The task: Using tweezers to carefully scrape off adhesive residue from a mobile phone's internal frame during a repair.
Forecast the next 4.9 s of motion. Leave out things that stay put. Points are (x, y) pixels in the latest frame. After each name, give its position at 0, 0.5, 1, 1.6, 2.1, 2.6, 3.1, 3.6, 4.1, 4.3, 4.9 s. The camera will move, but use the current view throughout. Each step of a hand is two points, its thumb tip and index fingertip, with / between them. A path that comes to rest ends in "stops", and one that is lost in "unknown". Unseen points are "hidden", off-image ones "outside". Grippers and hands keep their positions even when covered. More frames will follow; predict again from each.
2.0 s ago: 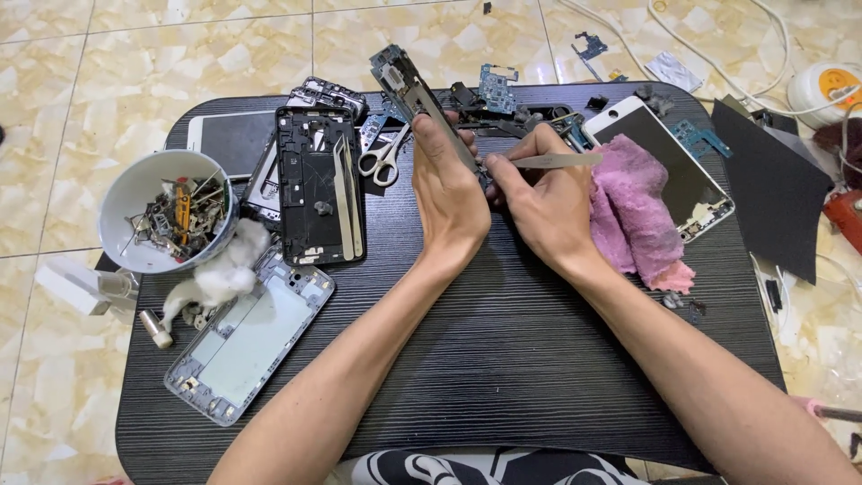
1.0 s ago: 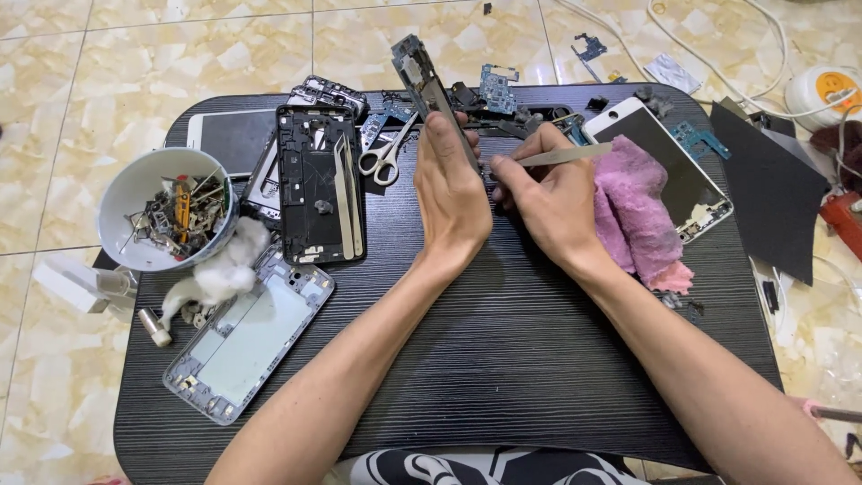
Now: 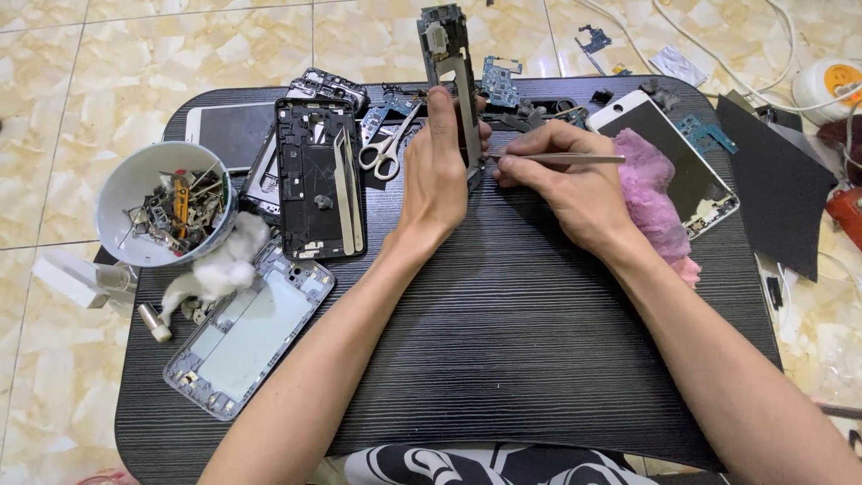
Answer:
grey phone internal frame: (457, 90) (459, 86) (459, 86) (457, 84) (438, 93) (446, 96) stops
metal tweezers: (558, 158) (547, 168) (546, 172) (539, 157) (540, 165) (545, 164) (543, 162) stops
left hand: (435, 109)/(488, 111) (438, 101)/(489, 113) (440, 103)/(490, 115) (439, 99)/(490, 114) (424, 103)/(470, 110) (433, 110)/(473, 116) stops
right hand: (507, 165)/(512, 158) (499, 174)/(504, 174) (498, 177)/(505, 178) (505, 160)/(514, 149) (495, 160)/(501, 153) (500, 162)/(506, 157) stops

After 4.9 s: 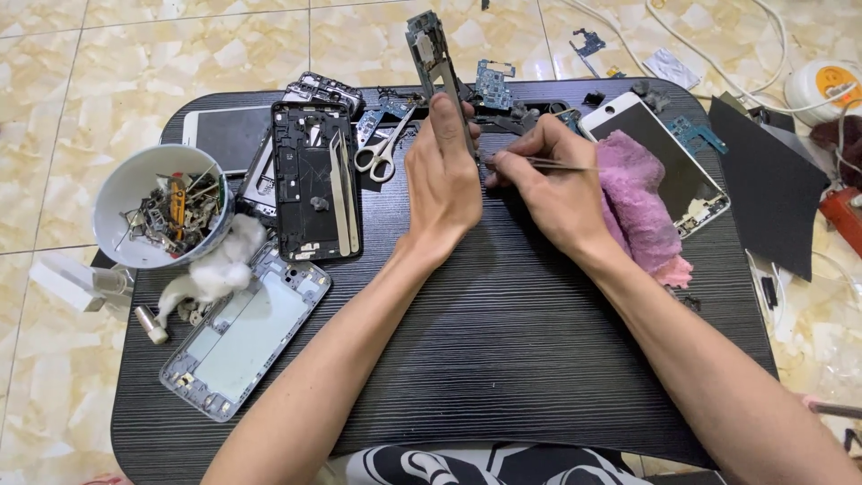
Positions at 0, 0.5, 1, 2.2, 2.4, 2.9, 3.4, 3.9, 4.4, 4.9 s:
metal tweezers: (536, 162) (544, 159) (554, 157) (541, 159) (542, 161) (536, 170) (535, 166) stops

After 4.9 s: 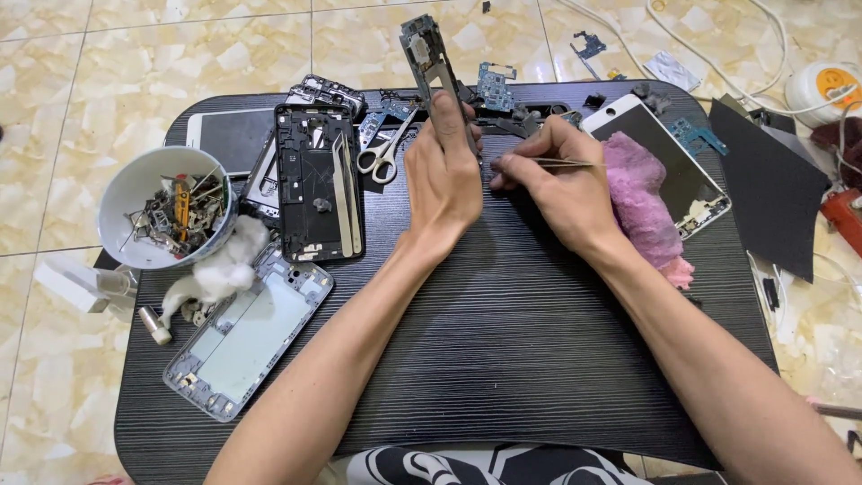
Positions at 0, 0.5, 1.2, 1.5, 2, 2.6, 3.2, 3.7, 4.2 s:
grey phone internal frame: (442, 96) (438, 100) (435, 102) (423, 102) (437, 92) (438, 95) stops
metal tweezers: (541, 162) (555, 152) (554, 147) (562, 148) (547, 151) (545, 154) (544, 155) (545, 151) (549, 149)
left hand: (436, 103)/(476, 121) (427, 103)/(473, 120) (409, 103)/(476, 117) (400, 103)/(470, 116) (429, 102)/(474, 115) (424, 95)/(478, 121) stops
right hand: (505, 160)/(516, 158) (502, 162)/(521, 145) (515, 149)/(529, 149) (520, 147)/(536, 146) (503, 152)/(518, 154) stops

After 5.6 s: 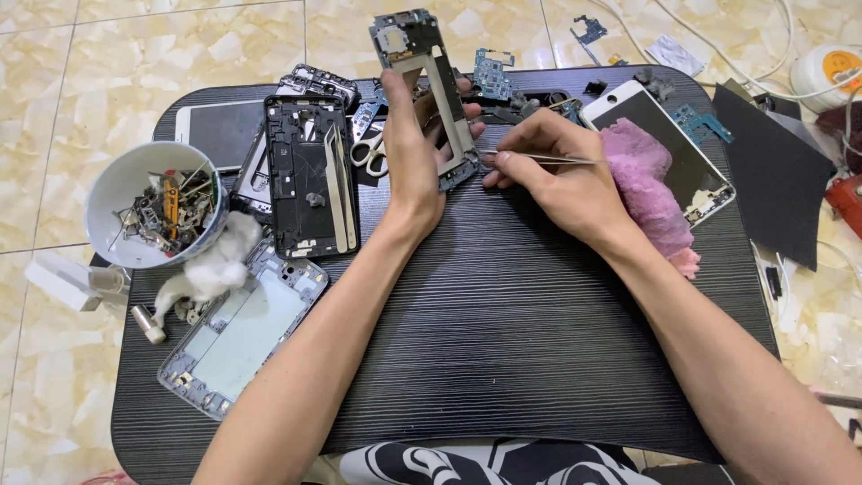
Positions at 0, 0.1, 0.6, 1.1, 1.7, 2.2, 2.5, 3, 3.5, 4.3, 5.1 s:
grey phone internal frame: (430, 101) (426, 102) (430, 106) (433, 107) (438, 105) (431, 106) (408, 103) (439, 131) (417, 114) (443, 101) (430, 106)
metal tweezers: (536, 158) (539, 160) (543, 152) (548, 153) (552, 150) (556, 150) (558, 138) (568, 136) (527, 165) (536, 168) (529, 184)
left hand: (384, 84)/(454, 71) (383, 87)/(444, 67) (387, 84)/(441, 72) (392, 78)/(441, 69) (400, 78)/(447, 69) (394, 82)/(451, 73) (374, 73)/(423, 76) (456, 116)/(411, 107) (378, 92)/(424, 71) (428, 85)/(468, 96) (407, 90)/(458, 107)
right hand: (502, 161)/(501, 153) (499, 163)/(500, 154) (500, 156)/(516, 155) (505, 161)/(520, 156) (506, 163)/(524, 156) (511, 156)/(529, 151) (519, 143)/(527, 126) (507, 136)/(533, 112) (492, 163)/(491, 143) (485, 169)/(502, 168) (481, 178)/(509, 185)

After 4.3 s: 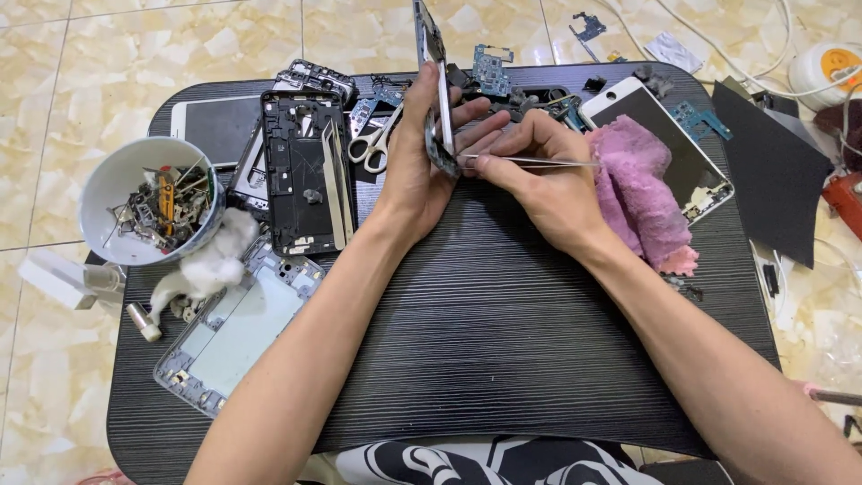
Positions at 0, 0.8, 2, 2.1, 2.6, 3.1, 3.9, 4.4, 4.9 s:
metal tweezers: (531, 162) (524, 178) (525, 179) (526, 173) stops
left hand: (420, 77)/(463, 90) (399, 83)/(452, 100) (409, 84)/(457, 100) (406, 79)/(454, 103) (415, 80)/(466, 102) (424, 82)/(465, 104) (436, 91)/(467, 111) (426, 90)/(466, 109) (427, 89)/(468, 112)
right hand: (480, 164)/(497, 162) (475, 172)/(503, 180) (477, 177)/(502, 179) (478, 173)/(497, 175) (477, 173)/(494, 170) (483, 177)/(505, 176) stops

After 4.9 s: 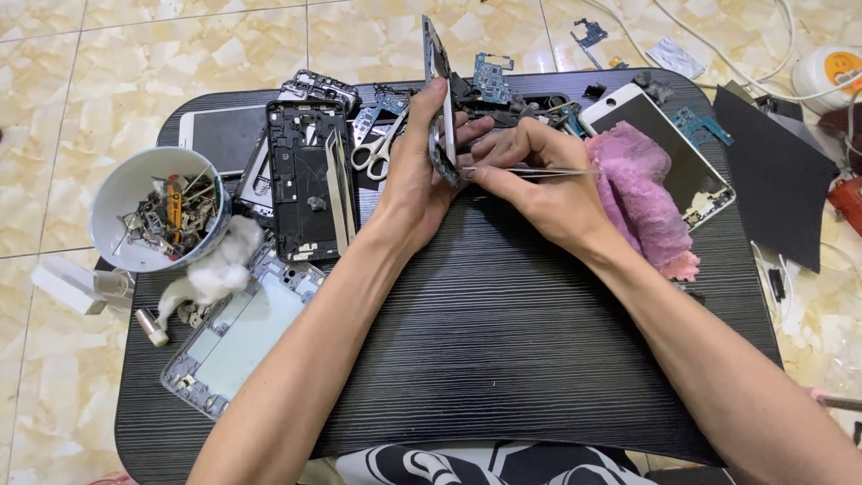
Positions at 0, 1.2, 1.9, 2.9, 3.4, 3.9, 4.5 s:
metal tweezers: (529, 171) (527, 180) (521, 187) (526, 182) (525, 187) (513, 202) (525, 165)
left hand: (430, 91)/(471, 114) (420, 89)/(470, 114) (415, 86)/(468, 115) (417, 90)/(467, 115) (413, 97)/(462, 123) (410, 97)/(459, 121) (406, 93)/(455, 110)
right hand: (478, 178)/(502, 178) (475, 184)/(503, 181) (469, 185)/(495, 186) (471, 182)/(499, 182) (472, 191)/(501, 186) (463, 195)/(486, 195) (476, 170)/(494, 164)

